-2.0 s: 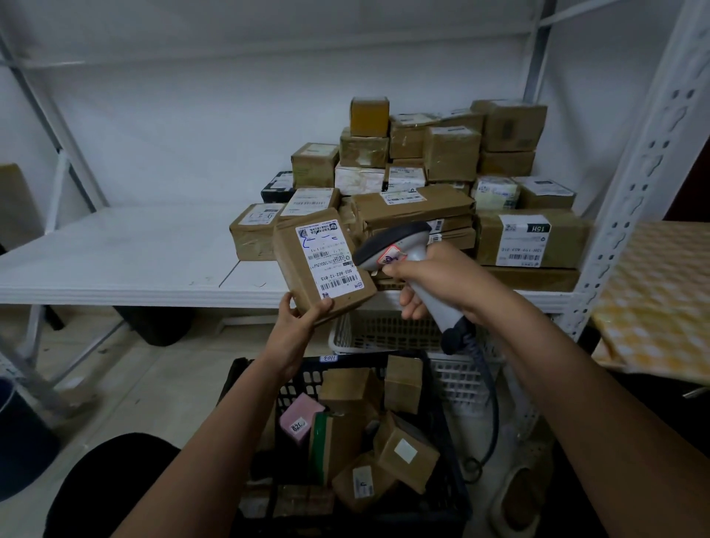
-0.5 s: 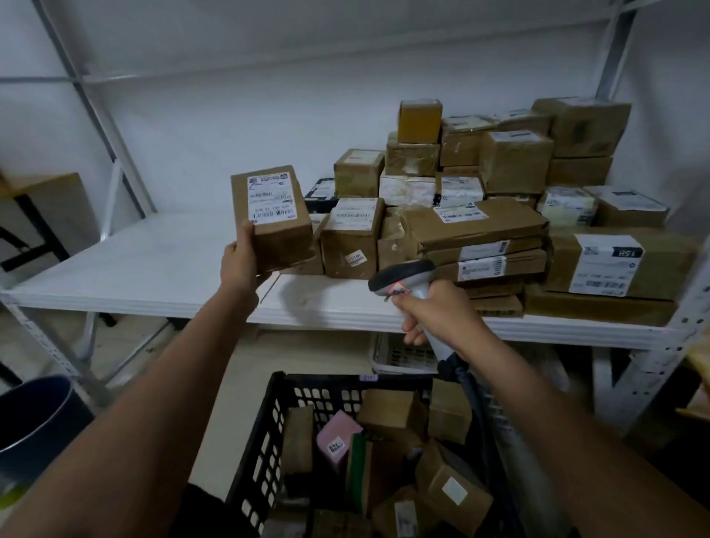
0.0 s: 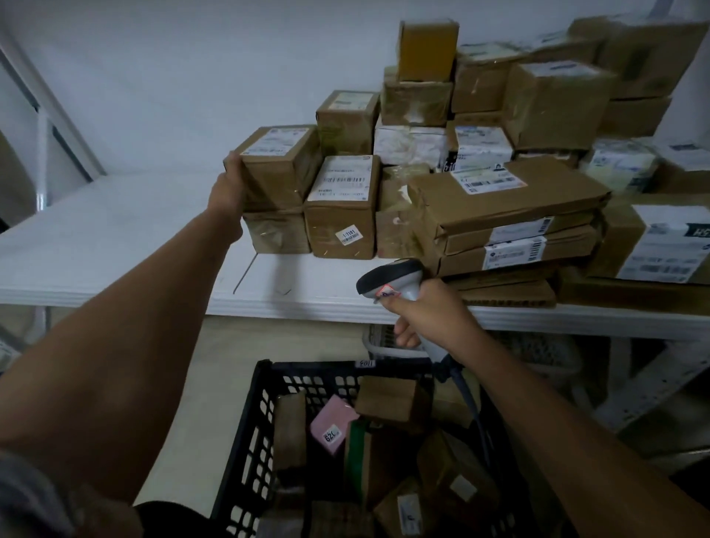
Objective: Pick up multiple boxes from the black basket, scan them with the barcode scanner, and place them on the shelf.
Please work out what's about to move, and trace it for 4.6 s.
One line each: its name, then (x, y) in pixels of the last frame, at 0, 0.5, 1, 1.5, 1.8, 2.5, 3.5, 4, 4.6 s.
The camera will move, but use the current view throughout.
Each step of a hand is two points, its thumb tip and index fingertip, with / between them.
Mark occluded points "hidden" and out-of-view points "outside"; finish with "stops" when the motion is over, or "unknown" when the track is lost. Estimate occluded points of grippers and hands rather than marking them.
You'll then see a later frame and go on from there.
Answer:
gray and black barcode scanner: (402, 287) (436, 332) (527, 422) (517, 410) (502, 398) (595, 361) (570, 93) (548, 94) (552, 145)
brown box with label marked 4-2-62: (457, 477) (457, 477) (457, 477) (460, 470) (458, 456) (408, 415) (393, 183) (390, 188) (344, 173)
left hand: (232, 148)/(250, 171) (248, 271)/(254, 269) (448, 463)/(447, 479) (452, 457)/(452, 470) (438, 462)/(446, 467) (361, 465)/(377, 424) (365, 236)/(366, 217) (364, 238)/(361, 218) (304, 177)/(323, 188)
right hand: (381, 300)/(393, 326) (417, 349)/(429, 373) (512, 430)/(529, 461) (501, 413)/(519, 447) (485, 408)/(501, 432) (545, 380)/(553, 409) (506, 119)/(507, 156) (488, 120)/(485, 160) (508, 158)/(506, 182)

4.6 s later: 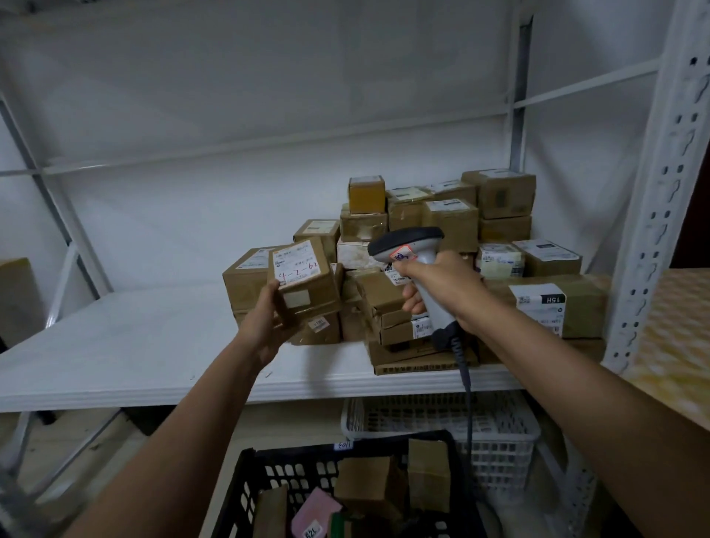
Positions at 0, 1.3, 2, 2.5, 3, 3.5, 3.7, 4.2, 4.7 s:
gray and black barcode scanner: (417, 255) (421, 283) (399, 427) (437, 457) (443, 458) (449, 457) (445, 455) (424, 457) (404, 460)
brown box with label marked 4-2-62: (303, 277) (358, 266) stops
small brown box with red-marked label: (369, 485) (369, 485) (369, 485) (373, 487) (372, 488) (378, 497) (363, 504) (373, 498) (385, 498)
left hand: (280, 282)/(294, 289) (336, 273)/(334, 279) (322, 461)/(328, 455) (362, 470)/(359, 484) (367, 463)/(354, 482) (383, 459)/(381, 484) (362, 483)/(338, 497) (358, 501)/(363, 495) (385, 500)/(395, 499)
right hand: (394, 263)/(399, 276) (403, 292)/(405, 305) (389, 444)/(403, 461) (426, 467)/(445, 494) (430, 466)/(445, 493) (438, 469)/(449, 490) (431, 468)/(441, 487) (412, 471)/(421, 491) (388, 474)/(398, 496)

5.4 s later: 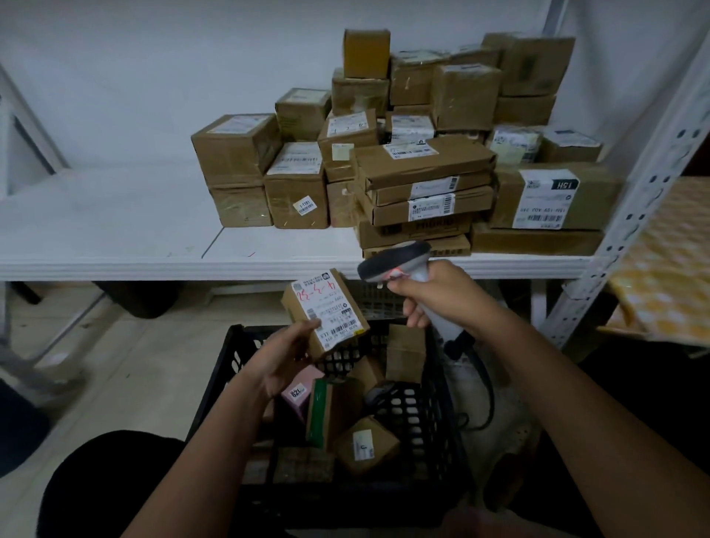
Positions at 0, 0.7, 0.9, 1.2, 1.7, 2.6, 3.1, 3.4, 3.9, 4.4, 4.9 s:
gray and black barcode scanner: (408, 272) (404, 290) (404, 289) (401, 287) (407, 241) (404, 190) (397, 195) (401, 203) (402, 255) (411, 367) (421, 373)
small brown box with red-marked label: (326, 314) (319, 312) (320, 312) (319, 311) (306, 308) (289, 132) (290, 141) stops
left hand: (321, 326)/(325, 324) (315, 324)/(319, 323) (316, 323)/(319, 320) (314, 324)/(318, 321) (281, 311)/(302, 317) (261, 108)/(288, 126) (284, 161)/(277, 166) (301, 182)/(266, 160) (315, 236)/(311, 214) (377, 421)/(358, 408) (375, 446)/(343, 411)
right hand: (390, 284)/(392, 293) (386, 306)/(397, 314) (384, 306)/(395, 311) (381, 303)/(391, 310) (383, 254)/(385, 263) (382, 200)/(384, 217) (376, 204)/(380, 226) (379, 211)/(382, 235) (384, 268)/(394, 291) (400, 377)/(419, 401) (408, 379)/(424, 402)

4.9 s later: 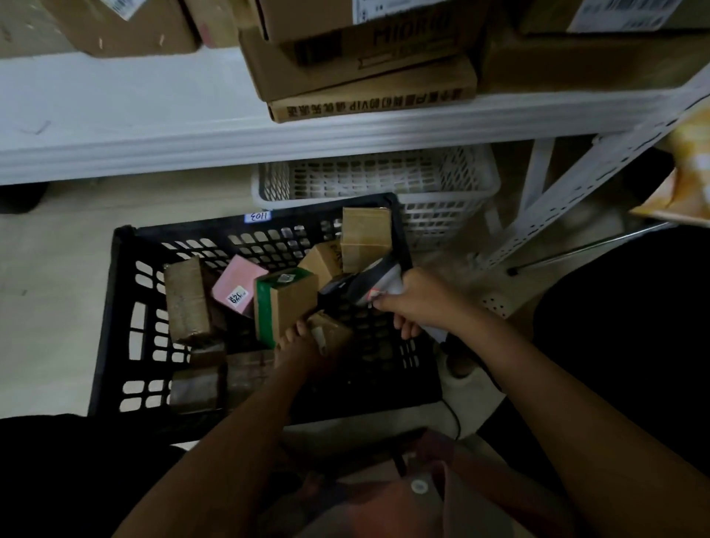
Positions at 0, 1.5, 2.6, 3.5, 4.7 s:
gray and black barcode scanner: (385, 286) (408, 101) (376, 106) outside outside
taped brown box with blue-and-white label: (324, 338) (58, 38) (91, 72) (145, 113) (15, 107)
left hand: (335, 351)/(295, 316) (186, 158)/outside (35, 69)/(130, 131) (187, 227)/(214, 211) (28, 207)/(109, 188)
right hand: (369, 297)/(390, 320) (335, 131)/(360, 179) (325, 137)/(348, 194) outside/(241, 57) outside/(252, 63)

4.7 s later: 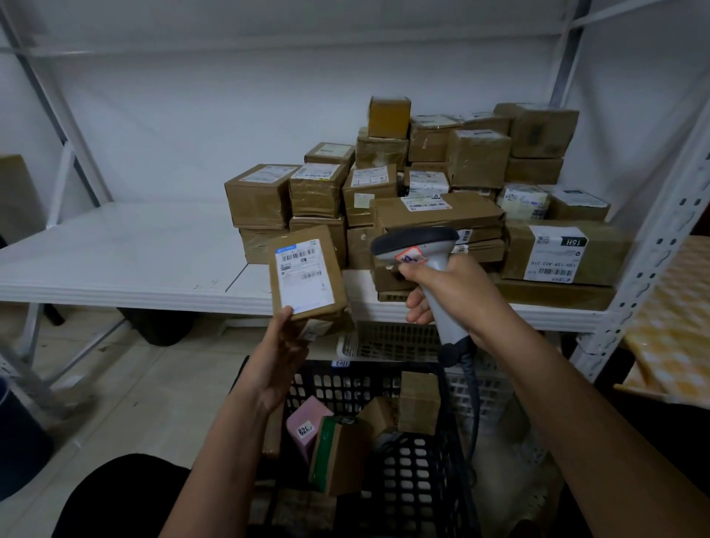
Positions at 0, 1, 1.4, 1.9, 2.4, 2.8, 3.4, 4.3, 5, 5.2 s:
gray and black barcode scanner: (427, 255) (416, 286) (414, 292) (405, 328) (408, 393) (419, 405) (420, 393) (452, 236) (402, 221) (398, 221)
taped brown box with blue-and-white label: (307, 281) (324, 278) (323, 269) (328, 273) stops
brown box with green tape: (339, 454) (339, 454) (339, 454) (339, 454) (344, 443) (346, 440) (355, 433) (320, 216) (320, 226) (316, 225)
left hand: (294, 312)/(306, 316) (312, 297)/(285, 261) (303, 281)/(275, 251) (283, 312)/(260, 290) (338, 444)/(322, 442) (350, 456)/(318, 447) (361, 439)/(345, 439) (321, 255)/(275, 194) (286, 208)/(266, 210) (275, 205)/(280, 231)
right hand: (400, 265)/(402, 277) (393, 294)/(395, 306) (392, 302)/(394, 314) (386, 337)/(388, 349) (396, 400)/(411, 428) (403, 410)/(414, 436) (404, 401)/(412, 421) (426, 245)/(429, 273) (379, 232)/(385, 252) (377, 232)/(384, 259)

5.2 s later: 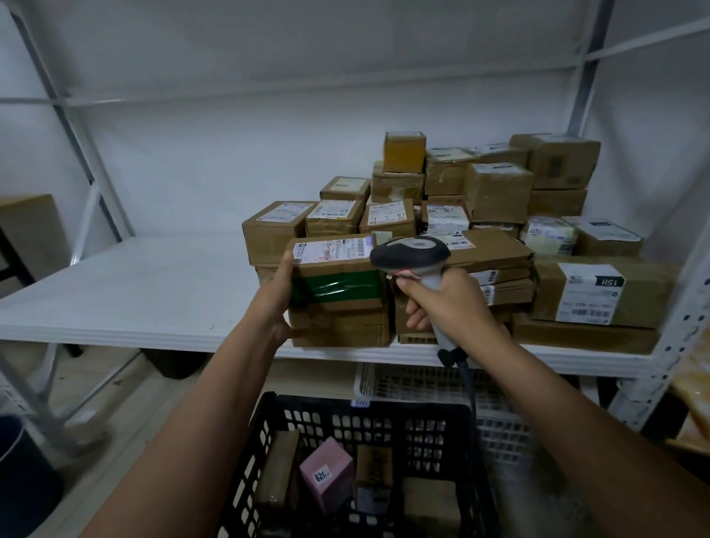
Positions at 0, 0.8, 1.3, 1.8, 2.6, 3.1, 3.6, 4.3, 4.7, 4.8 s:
gray and black barcode scanner: (422, 267) (440, 272) (446, 292) (454, 291) (437, 290) (414, 321) (388, 345) (382, 428) (394, 460) (392, 460)
brown box with green tape: (336, 273) (333, 277) (342, 299) (343, 298) (229, 287) (246, 313) (257, 307) (258, 316) stops
left hand: (293, 250)/(298, 272) (292, 262)/(295, 271) (297, 271)/(294, 274) (302, 267)/(298, 271) (190, 287)/(205, 295) (218, 311)/(218, 317) (215, 295)/(224, 301) (293, 470)/(288, 473) (301, 485)/(261, 485) (303, 494)/(263, 485)
right hand: (399, 279)/(408, 307) (416, 284)/(421, 309) (420, 310)/(421, 316) (434, 314)/(441, 324) (411, 308)/(417, 323) (392, 335)/(398, 350) (371, 360)/(377, 374) (371, 440)/(383, 461) (383, 468)/(395, 493) (380, 469)/(393, 492)

